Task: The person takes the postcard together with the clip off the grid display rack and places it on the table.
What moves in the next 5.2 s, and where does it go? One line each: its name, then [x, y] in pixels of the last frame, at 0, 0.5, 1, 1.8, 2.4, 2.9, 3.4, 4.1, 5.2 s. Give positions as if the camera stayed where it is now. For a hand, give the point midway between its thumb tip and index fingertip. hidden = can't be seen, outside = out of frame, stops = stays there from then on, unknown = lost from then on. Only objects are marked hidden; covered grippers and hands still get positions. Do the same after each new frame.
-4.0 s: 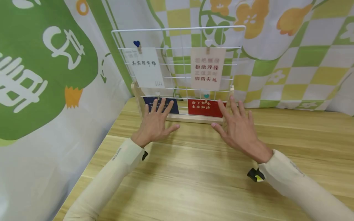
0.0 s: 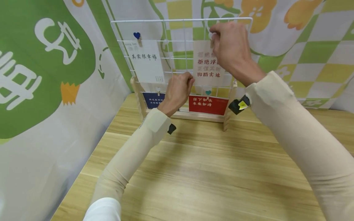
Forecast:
pale pink postcard with red text: [209, 64] [209, 64] [210, 64] [207, 68] [197, 75] [189, 84] [178, 98] [163, 110] [155, 132]
white heart clip: [211, 37] [210, 37] [213, 32] [216, 38] [219, 51] [220, 68] [223, 81] [227, 96] [238, 119]
left hand: [189, 81] [189, 80] [188, 80] [186, 85] [176, 92] [168, 101] [156, 113] [143, 125] [137, 143]
right hand: [207, 34] [207, 34] [210, 29] [212, 35] [215, 49] [216, 66] [219, 80] [223, 95] [234, 118]

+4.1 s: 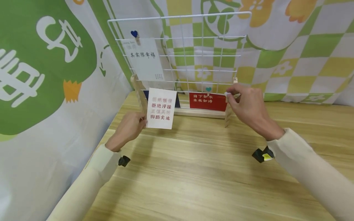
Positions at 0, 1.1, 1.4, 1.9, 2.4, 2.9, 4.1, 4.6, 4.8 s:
pale pink postcard with red text: [161, 109] [154, 129] [153, 132] stops
white heart clip: [226, 95] [238, 118] [240, 123] [243, 128] [244, 129] [243, 130] hidden hidden hidden
left hand: [142, 123] [136, 140] [135, 142] [134, 142] [134, 142] [133, 143] [134, 138] [135, 126] [135, 119]
right hand: [222, 94] [233, 117] [235, 122] [238, 126] [239, 128] [238, 128] [235, 127] [220, 115] [208, 108]

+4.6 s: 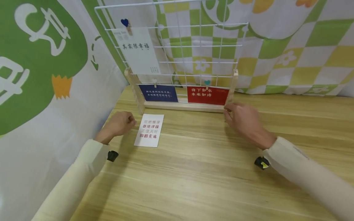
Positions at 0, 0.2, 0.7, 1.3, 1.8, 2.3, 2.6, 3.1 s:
left hand: [131, 123] [131, 116] [129, 99] [128, 81] [128, 73] [128, 69] stops
right hand: [219, 111] [206, 103] [181, 82] [163, 59] [154, 45] [147, 38] [141, 33] [136, 26]

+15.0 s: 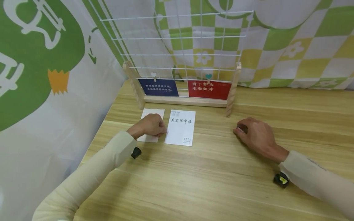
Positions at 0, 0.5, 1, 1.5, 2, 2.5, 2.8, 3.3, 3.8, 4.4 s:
navy blue postcard: [159, 87] [159, 87] [159, 87] [159, 87] [159, 87] [159, 87] [148, 86] [147, 86] stops
left hand: [159, 131] [166, 122] [165, 116] [155, 108] [147, 101] [143, 96] [142, 94] [141, 90] [140, 88] [138, 86]
right hand: [230, 128] [227, 117] [203, 109] [182, 100] [165, 92] [151, 84] [147, 80] [147, 78] [150, 75] [148, 79]

